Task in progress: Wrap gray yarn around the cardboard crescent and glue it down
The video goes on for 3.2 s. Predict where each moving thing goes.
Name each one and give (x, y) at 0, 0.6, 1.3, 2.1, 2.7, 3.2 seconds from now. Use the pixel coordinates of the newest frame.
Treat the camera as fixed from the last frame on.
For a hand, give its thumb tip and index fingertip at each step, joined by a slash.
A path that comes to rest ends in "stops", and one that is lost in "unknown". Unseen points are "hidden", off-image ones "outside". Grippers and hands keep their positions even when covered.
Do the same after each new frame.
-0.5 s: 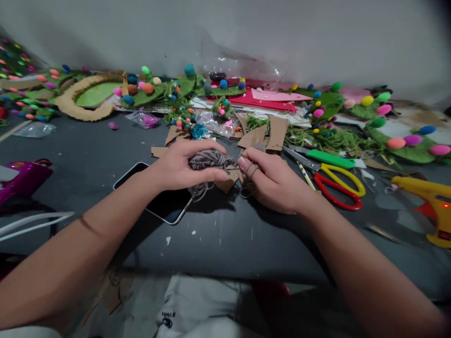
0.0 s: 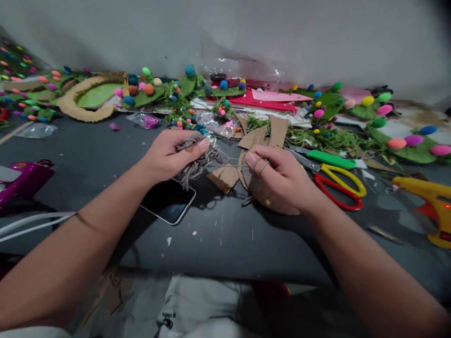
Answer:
gray yarn bundle: (195, 158) (179, 147) (176, 149) (198, 165) (191, 164) (193, 165)
left hand: (207, 146)/(186, 159) (186, 132)/(165, 146) (184, 125)/(159, 143) (225, 163)/(219, 165) (206, 147)/(194, 156) (207, 141)/(191, 150)
right hand: (248, 158)/(261, 175) (270, 147)/(281, 166) (284, 137)/(299, 158) (249, 148)/(257, 171) (305, 112)/(321, 138) (333, 101)/(345, 127)

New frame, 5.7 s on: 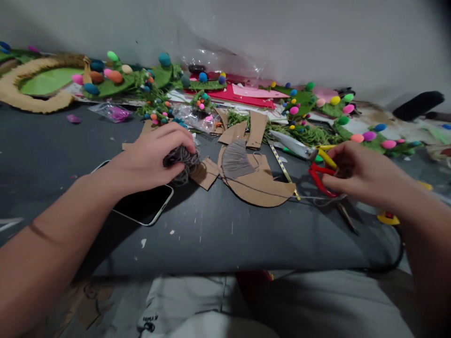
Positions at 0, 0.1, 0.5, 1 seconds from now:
gray yarn bundle: (182, 161) (182, 160) (193, 156) (202, 160)
scissors with red and yellow handles: (316, 161) (310, 163) (280, 174) (267, 176)
left hand: (182, 158)/(192, 153) (180, 153)/(194, 148) (189, 156)/(202, 145) (195, 161)/(211, 152)

